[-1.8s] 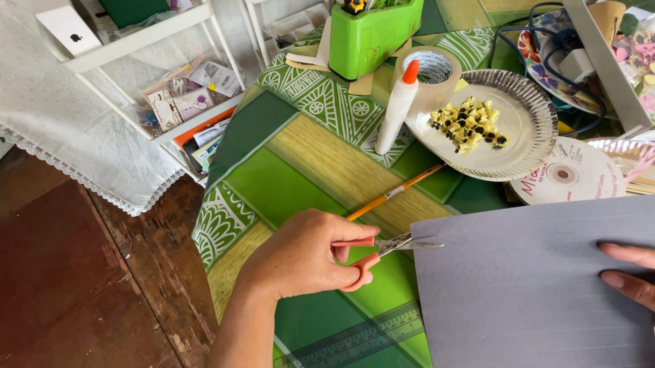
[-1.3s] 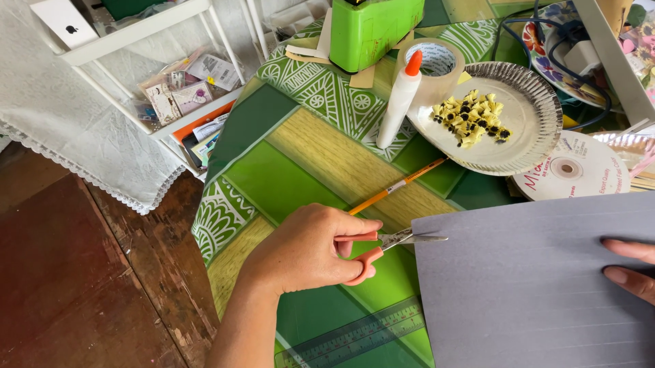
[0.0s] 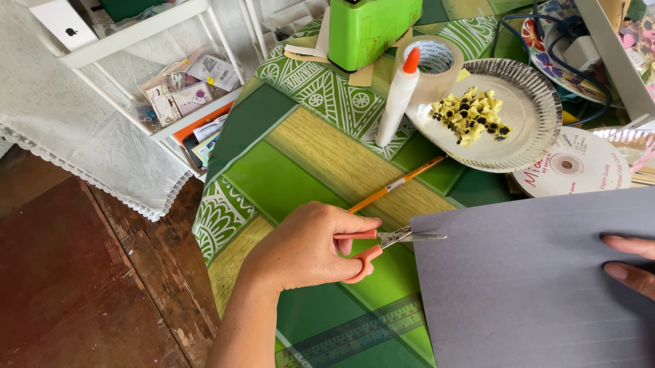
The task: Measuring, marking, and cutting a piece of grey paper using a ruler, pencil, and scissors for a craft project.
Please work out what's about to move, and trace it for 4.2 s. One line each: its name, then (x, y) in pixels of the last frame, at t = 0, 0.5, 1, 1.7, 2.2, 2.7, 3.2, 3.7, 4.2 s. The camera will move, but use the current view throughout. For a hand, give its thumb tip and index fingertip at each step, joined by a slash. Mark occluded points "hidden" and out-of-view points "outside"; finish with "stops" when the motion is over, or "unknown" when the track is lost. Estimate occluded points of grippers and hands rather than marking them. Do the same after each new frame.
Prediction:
orange-handled scissors: (383, 242) (381, 240) (322, 171) (408, 277) outside outside outside outside (327, 253)
grey paper sheet: (537, 281) (538, 280) (529, 229) (480, 243) (377, 281) (382, 308) (450, 336) (419, 327) (517, 310)
left hand: (367, 268)/(380, 236) (368, 267)/(372, 252) (359, 184)/(344, 175) (429, 327)/(409, 271) outside outside outside outside (337, 294)/(334, 282)
right hand: (610, 269)/(604, 239) (613, 269)/(606, 240) outside outside/(648, 206) (515, 342)/(486, 301) outside/(460, 329) (548, 347)/(541, 304) (407, 244)/(419, 245) (612, 288)/(608, 254)

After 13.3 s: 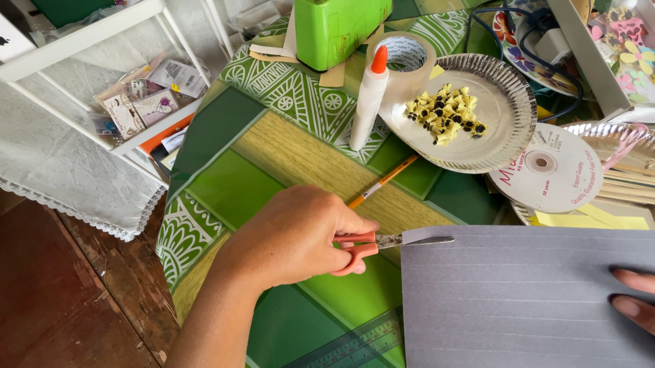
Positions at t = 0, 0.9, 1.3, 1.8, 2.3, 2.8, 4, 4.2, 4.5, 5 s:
grey paper sheet: hidden (528, 299) (527, 301) (526, 301) (521, 304) (518, 305) (518, 309) stops
left hand: (353, 262)/(349, 263) (361, 266)/(353, 264) (361, 266)/(357, 265) (361, 263)/(354, 263) (373, 268)/(368, 262) (371, 262)/(381, 259) (380, 271)/(397, 257) (380, 276)/(398, 258) (384, 284)/(404, 256) (385, 277)/(405, 257)

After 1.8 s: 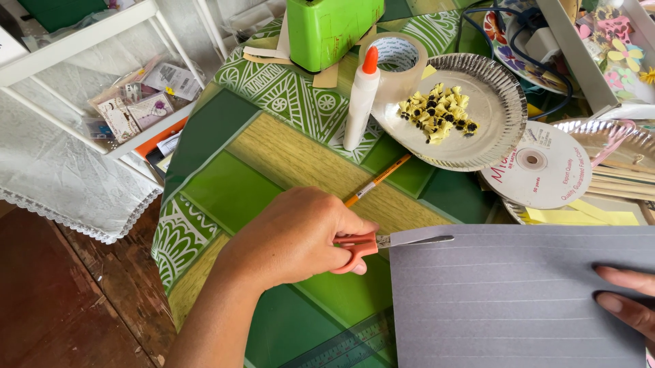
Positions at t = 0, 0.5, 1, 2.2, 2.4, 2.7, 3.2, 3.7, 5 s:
orange-handled scissors: (377, 242) (382, 242) (381, 241) (380, 247) (378, 248) (377, 252) (375, 250) (375, 254) (384, 257)
grey paper sheet: (522, 297) (517, 301) (513, 301) (513, 306) (512, 306) (508, 307) (510, 306) (507, 307) (503, 309)
left hand: (355, 262)/(349, 262) (368, 267)/(362, 261) (366, 261)/(376, 258) (375, 270)/(391, 256) (375, 275)/(392, 257) (379, 282)/(399, 254) (380, 275)/(400, 255) (385, 287)/(403, 257) (388, 290)/(405, 271)
right hand: (604, 302)/(600, 273) (593, 296)/(593, 265) (593, 292)/(595, 256) (593, 296)/(592, 258) (589, 297)/(590, 259) (588, 299)/(588, 261) (589, 301)/(590, 261) (585, 303)/(586, 264) (578, 307)/(577, 266)

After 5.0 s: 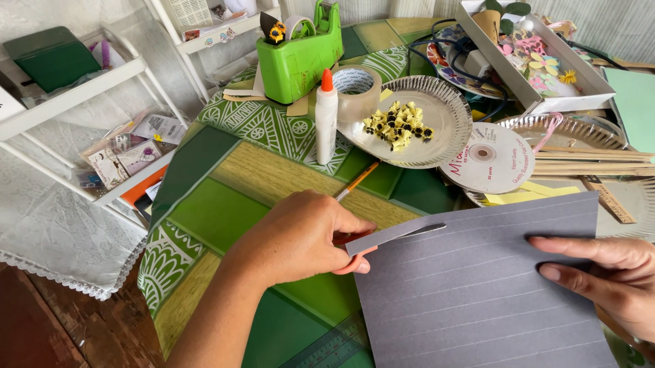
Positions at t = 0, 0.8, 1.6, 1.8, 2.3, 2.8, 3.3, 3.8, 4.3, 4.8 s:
orange-handled scissors: (356, 241) (361, 240) (360, 242) (364, 242) (363, 244) (372, 245) (372, 246) (377, 247) (377, 247) (382, 247)
grey paper sheet: (483, 292) (478, 294) (476, 295) (473, 296) (472, 296) (470, 299) (467, 300) (465, 302) (464, 302) (460, 304)
left hand: (362, 270)/(377, 253) (365, 274)/(373, 254) (366, 273)/(382, 246) (371, 275)/(380, 256) (373, 274)/(375, 262) (378, 281)/(367, 266) (376, 282)/(382, 262) (382, 283)/(383, 264) (380, 282)/(383, 266) (386, 283)/(391, 260)
right hand: (547, 277)/(538, 239) (545, 281)/(533, 244) (545, 281)/(528, 243) (541, 286)/(526, 247) (541, 285)/(526, 247) (536, 288)/(520, 252) (535, 288)/(517, 250) (531, 292)/(513, 254) (530, 292)/(512, 252) (526, 297)/(508, 256)

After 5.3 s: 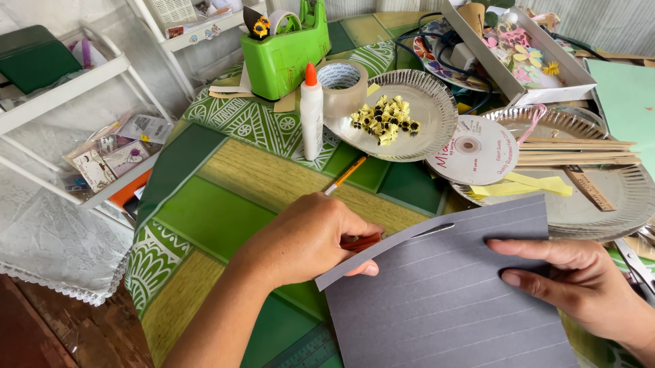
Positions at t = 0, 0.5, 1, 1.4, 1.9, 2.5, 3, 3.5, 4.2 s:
orange-handled scissors: (368, 241) (374, 242) (378, 244) (378, 244) (381, 247) (382, 249) (387, 251) stops
grey paper sheet: (448, 294) (445, 297) (442, 299) (441, 299) (438, 301) (436, 303) (431, 305) (429, 306) (425, 308)
left hand: (374, 276)/(380, 255) (377, 277)/(366, 263) (378, 279)/(356, 265) (379, 278)/(359, 267) (383, 281)/(357, 266) (385, 282)/(373, 270) (389, 286)/(380, 271) (391, 285)/(385, 272) (394, 286)/(396, 270)
right hand: (512, 285)/(493, 247) (507, 288)/(488, 249) (503, 290)/(483, 252) (501, 290)/(479, 254) (497, 294)/(475, 259) (494, 295)/(472, 261) (489, 298)/(465, 265) (485, 300)/(460, 266) (481, 300)/(457, 261)

